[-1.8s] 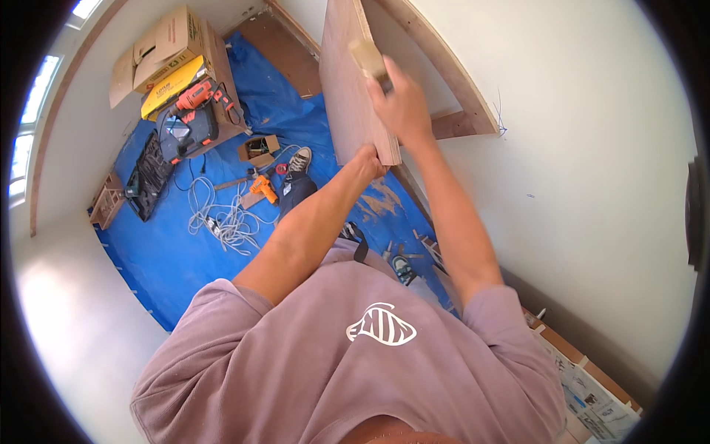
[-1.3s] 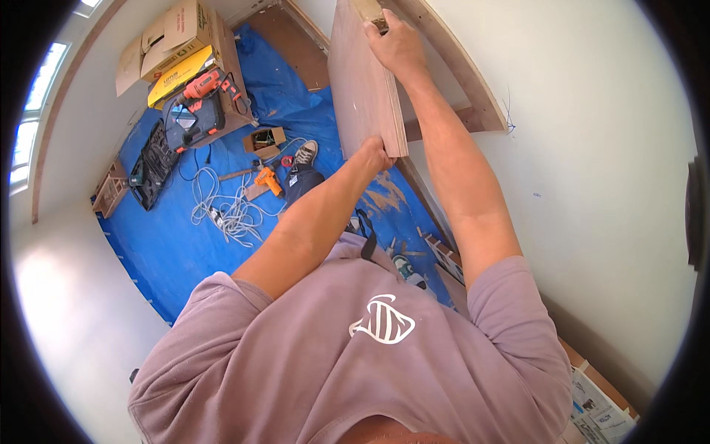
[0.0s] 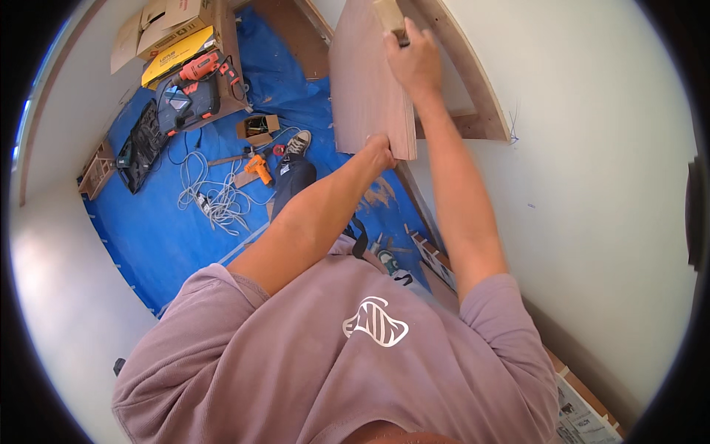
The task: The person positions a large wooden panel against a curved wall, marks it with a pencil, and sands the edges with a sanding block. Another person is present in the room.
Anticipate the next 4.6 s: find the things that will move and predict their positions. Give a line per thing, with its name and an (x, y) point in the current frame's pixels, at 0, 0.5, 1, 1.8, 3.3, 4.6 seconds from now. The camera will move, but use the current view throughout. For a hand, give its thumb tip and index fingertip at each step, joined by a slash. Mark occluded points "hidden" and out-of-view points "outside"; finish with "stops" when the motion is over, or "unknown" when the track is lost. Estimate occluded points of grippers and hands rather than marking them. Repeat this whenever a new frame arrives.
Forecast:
wooden hand plane: (394, 22) (392, 29) (416, 135) (409, 70) (412, 57) (419, 84)
left hand: (380, 134)/(393, 132) (380, 136)/(395, 136) (390, 135)/(400, 134) (380, 139)/(396, 140) (416, 145)/(400, 98) (411, 156)/(399, 107)
right hand: (391, 41)/(411, 24) (390, 49)/(409, 31) (409, 139)/(427, 114) (403, 80)/(420, 59) (406, 69)/(418, 54) (412, 97)/(429, 75)

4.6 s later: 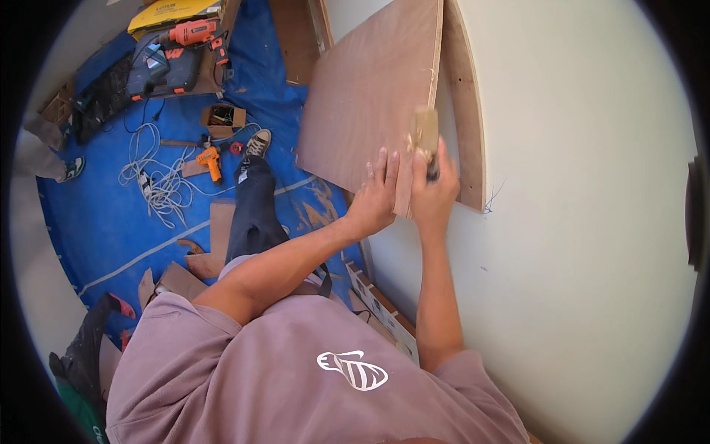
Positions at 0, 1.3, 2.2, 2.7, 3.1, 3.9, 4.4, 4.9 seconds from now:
large plywood panel: (372, 102) (372, 94) (375, 99) (372, 109) (371, 109) (373, 110) (384, 100) (387, 95)
wooden hand plane: (427, 142) (441, 35) (402, 206) (419, 150) (423, 136) (430, 109) (403, 237) (413, 154)
left hand: (386, 203)/(392, 153) (382, 211)/(393, 160) (387, 204)/(386, 153) (385, 205)/(385, 151) (378, 203)/(381, 149) (381, 197)/(380, 146) (386, 198)/(378, 146) (388, 196)/(387, 148)
right hand: (417, 154)/(438, 136) (434, 38)/(445, 33) (394, 217)/(421, 195) (411, 159)/(434, 143) (435, 15)/(441, 19) (420, 119)/(440, 106) (398, 237)/(422, 213) (405, 175)/(427, 155)

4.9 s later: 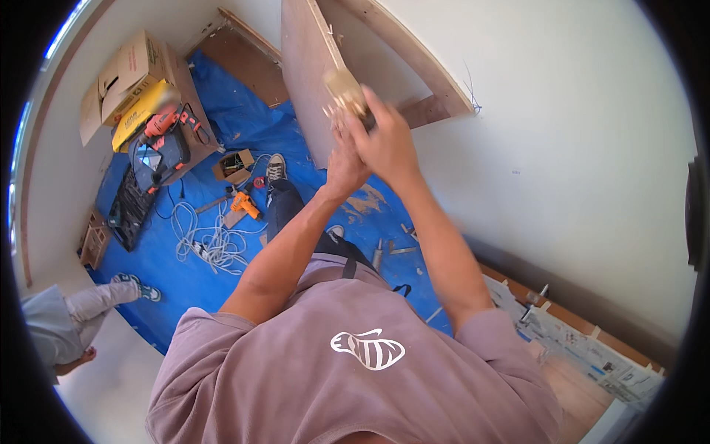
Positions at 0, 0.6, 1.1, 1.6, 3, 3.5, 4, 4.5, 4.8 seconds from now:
large plywood panel: (312, 69) (317, 84) (326, 86) (318, 76) stops
wooden hand plane: (351, 99) (350, 66) (327, 18) (380, 155) (383, 134) (392, 167) (376, 139) (365, 78) (374, 132)
right hand: (353, 121)/(368, 92) (351, 83)/(368, 63) (326, 39)/(343, 22) (374, 159)/(389, 127) (374, 141)/(387, 117) (383, 169)/(395, 144) (371, 148)/(384, 126) (366, 94)/(381, 81) (372, 143)/(386, 119)

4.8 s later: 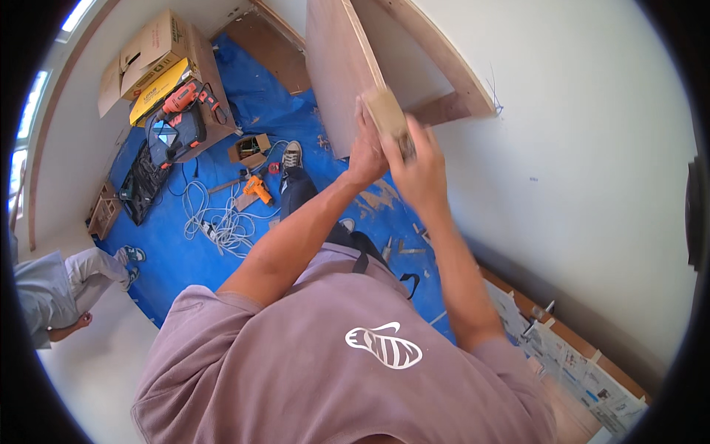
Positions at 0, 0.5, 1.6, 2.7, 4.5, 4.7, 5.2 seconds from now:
large plywood panel: (339, 69) (342, 60) (332, 83) (336, 70) (339, 86) (338, 72) (340, 97)
wooden hand plane: (390, 122) (420, 114) (355, 260) (392, 131) (352, 19) (394, 136) outside
left hand: (397, 140)/(365, 100) (394, 145)/(357, 93) (343, 6)/outside outside outside stops
right hand: (387, 132)/(404, 110) (420, 116)/(416, 112) (365, 264)/(352, 255) (381, 149)/(407, 120) (352, 34)/(371, 19) (387, 148)/(405, 118) (338, 17)/(357, 2)

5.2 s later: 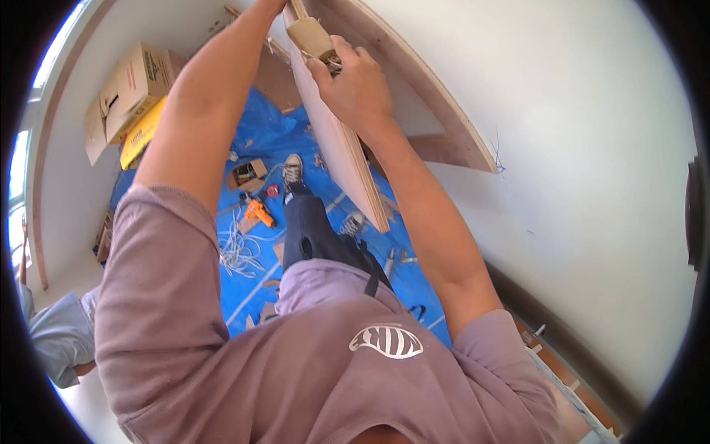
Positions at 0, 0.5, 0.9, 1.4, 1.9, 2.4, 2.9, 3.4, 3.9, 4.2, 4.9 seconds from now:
large plywood panel: (332, 131) (323, 109) (311, 87) (337, 145) (335, 127) (329, 120) (322, 112) (322, 104) (333, 130) (330, 103) (329, 103)
wooden hand plane: (317, 47) (369, 179) (351, 146) (315, 53) (387, 232) (318, 59) (368, 146) (380, 193) (328, 57) (392, 207) (373, 160)
right hand: (316, 73)/(338, 45) (366, 198)/(386, 160) (351, 175)/(373, 137) (314, 83)/(337, 54) (374, 237)/(394, 199) (317, 82)/(340, 56) (366, 170)/(386, 132) (374, 211)/(393, 174) (329, 82)/(351, 54) (382, 216)/(402, 178) (368, 181)/(387, 143)

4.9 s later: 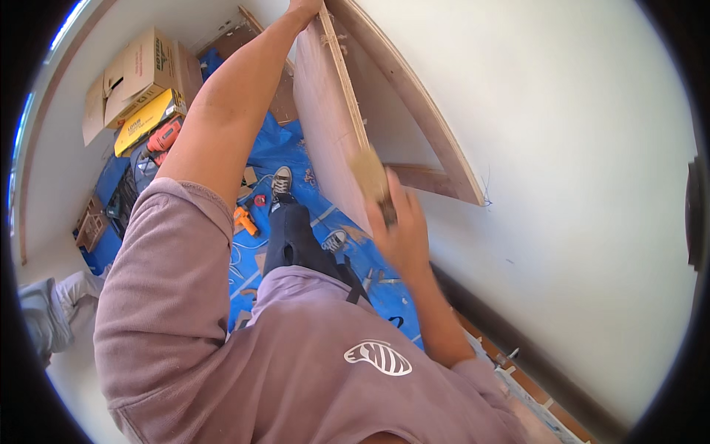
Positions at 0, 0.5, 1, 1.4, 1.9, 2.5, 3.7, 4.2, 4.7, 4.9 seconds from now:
large plywood panel: (331, 122) (343, 146) (335, 129) (333, 152) (328, 143) stops
wooden hand plane: (375, 185) (354, 70) (350, 27) (361, 81) (385, 185) (401, 164) (321, 177) stops
left hand: outside outside (283, 46)/(282, 46) (351, 180)/(359, 182) (301, 219)/(299, 211) (272, 290)/(275, 291) unknown
right hand: (368, 204)/(389, 170) (350, 89)/(373, 64) (334, 32)/(359, 22) (353, 99)/(372, 88) (382, 205)/(397, 181) (393, 191)/(409, 168) (331, 201)/(331, 167) stops

